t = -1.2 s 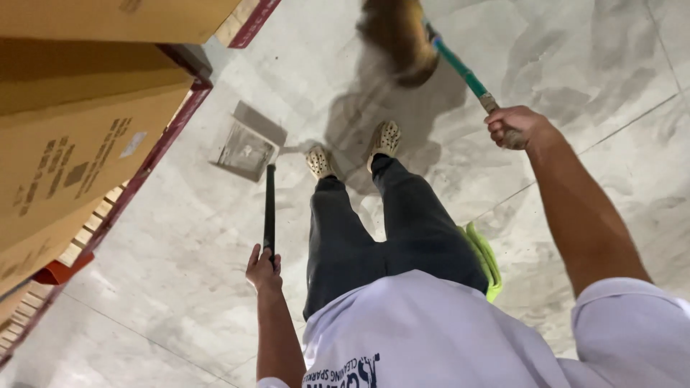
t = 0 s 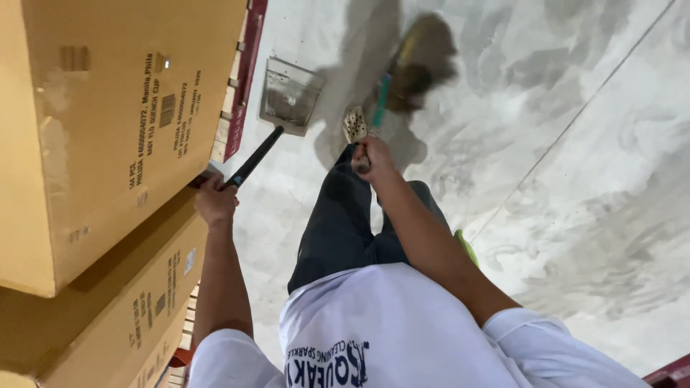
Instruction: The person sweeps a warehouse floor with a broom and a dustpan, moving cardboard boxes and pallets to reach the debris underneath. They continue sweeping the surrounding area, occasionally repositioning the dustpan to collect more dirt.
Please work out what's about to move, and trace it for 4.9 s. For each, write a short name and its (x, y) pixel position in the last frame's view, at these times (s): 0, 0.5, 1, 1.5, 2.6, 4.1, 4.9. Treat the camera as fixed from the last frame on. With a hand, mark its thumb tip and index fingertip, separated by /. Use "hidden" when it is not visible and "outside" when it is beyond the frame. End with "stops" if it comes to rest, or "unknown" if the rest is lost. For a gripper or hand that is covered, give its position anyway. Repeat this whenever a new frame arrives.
broom with green handle: (388, 80) (607, 4) outside outside outside (273, 116) (278, 111)
metal dustpan with black handle: (289, 102) (276, 82) (281, 75) (271, 71) (237, 91) (219, 118) (228, 140)
left hand: (234, 188)/(222, 178) (238, 179)/(226, 170) (249, 184)/(237, 179) (242, 173)/(233, 171) (216, 168)/(216, 166) (227, 167)/(228, 166) (227, 201)/(228, 201)
right hand: (366, 140)/(370, 146) (597, 150)/(601, 142) (435, 104)/(441, 87) outside (389, 78)/(375, 53) (362, 171)/(362, 164) (363, 169)/(362, 159)

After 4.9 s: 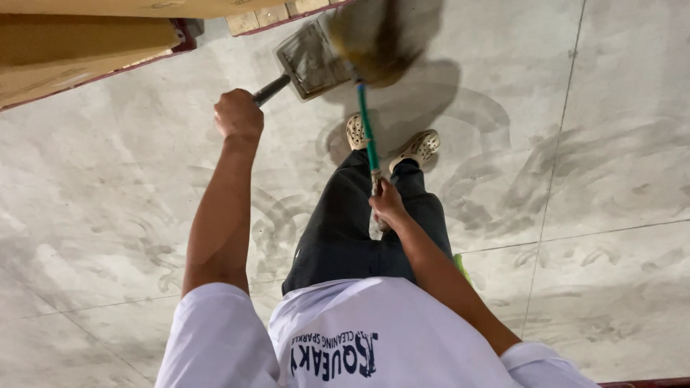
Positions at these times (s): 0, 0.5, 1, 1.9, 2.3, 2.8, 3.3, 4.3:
broom with green handle: (361, 85) (525, 90) (344, 129) (317, 108) (433, 140) (258, 154) (399, 101) (290, 111)
metal dustpan with black handle: (310, 64) (304, 81) (301, 99) (260, 100) (225, 113) (213, 122) (196, 112) (198, 100)
left hand: (248, 107)/(247, 107) (239, 138)/(242, 131) (244, 154)/(247, 146) (193, 141)/(192, 138) (158, 165)/(163, 157) (146, 174)/(152, 164) (140, 162)/(137, 160) (154, 157)/(145, 157)
right hand: (375, 198)/(378, 188) (505, 218)/(517, 199) (414, 233)/(413, 211) (363, 219)/(366, 197) (409, 230)/(416, 224) (326, 264)/(330, 245) (379, 177)/(390, 183) (311, 209)/(317, 197)

